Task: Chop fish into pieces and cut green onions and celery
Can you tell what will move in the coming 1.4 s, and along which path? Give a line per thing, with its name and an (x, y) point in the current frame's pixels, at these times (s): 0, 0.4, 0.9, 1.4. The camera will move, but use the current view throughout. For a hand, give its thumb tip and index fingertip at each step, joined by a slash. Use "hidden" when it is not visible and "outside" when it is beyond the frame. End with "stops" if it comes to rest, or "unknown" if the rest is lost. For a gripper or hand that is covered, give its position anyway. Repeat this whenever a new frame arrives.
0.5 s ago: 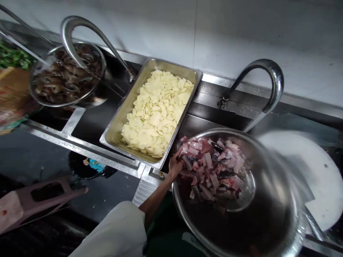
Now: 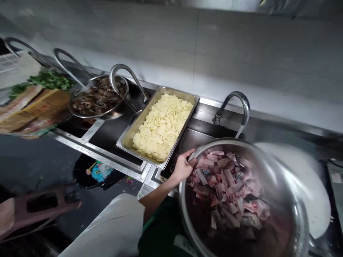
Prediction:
steel bowl of fish pieces: (241, 200) (234, 190) (173, 125) (159, 115)
left hand: (174, 155)/(171, 146) (160, 146)/(158, 141) (102, 119)/(101, 118) (97, 123)/(96, 123)

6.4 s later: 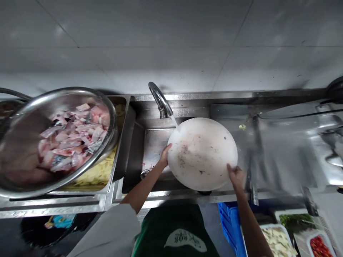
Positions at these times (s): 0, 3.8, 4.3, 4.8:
round white cutting board: (202, 154) (170, 137) (169, 138) (167, 135)
steel cleaver: (252, 178) (252, 178) (242, 164) (236, 172)
left hand: (145, 143)/(150, 143) (132, 164)/(136, 162) (130, 165)/(136, 164) (137, 171)/(135, 170)
right hand: (201, 162)/(203, 167) (194, 172)/(197, 170) (219, 194)/(223, 195) (213, 186)/(215, 183)

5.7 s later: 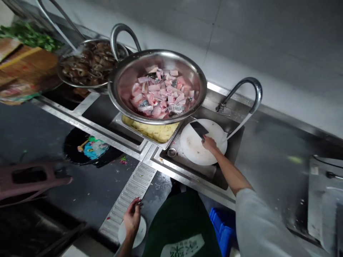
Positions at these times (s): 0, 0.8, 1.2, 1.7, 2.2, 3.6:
steel cleaver: (200, 131) (210, 158) (204, 148) (207, 150) (205, 143) (202, 162)
left hand: (112, 200)/(112, 199) (174, 159)/(176, 155) (182, 153)/(182, 149) (190, 161)/(189, 154) (189, 154)/(190, 148) (186, 174)/(185, 163)
right hand: (179, 135)/(182, 134) (181, 167)/(182, 161) (180, 162)/(180, 156) (188, 170)/(189, 163) (186, 162)/(187, 156) (190, 188)/(187, 180)

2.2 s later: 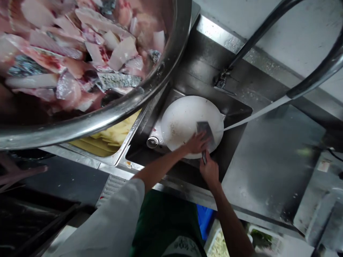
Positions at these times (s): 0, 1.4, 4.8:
steel cleaver: (205, 136) (198, 157) (192, 131)
left hand: (181, 145)/(183, 136) (175, 169)/(175, 155) (187, 93)/(197, 85)
right hand: (176, 157)/(179, 148) (179, 186)/(177, 174) (176, 134)/(175, 136)

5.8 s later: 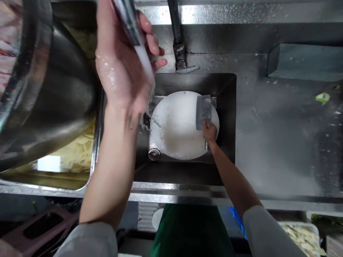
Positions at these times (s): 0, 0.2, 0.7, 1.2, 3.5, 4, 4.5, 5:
steel cleaver: (204, 114) (178, 123) (176, 109) (170, 112) (207, 109) (194, 113) (182, 116) (171, 119)
curved chrome faucet spout: (129, 14) (149, 8) stops
left hand: (80, 3)/(136, 29) (137, 124)/(143, 129) (122, 180)/(127, 177) stops
right hand: (177, 120)/(177, 124) (159, 129)/(162, 130) (159, 121)/(164, 123) (153, 129)/(158, 129) (177, 126)/(181, 130) unknown

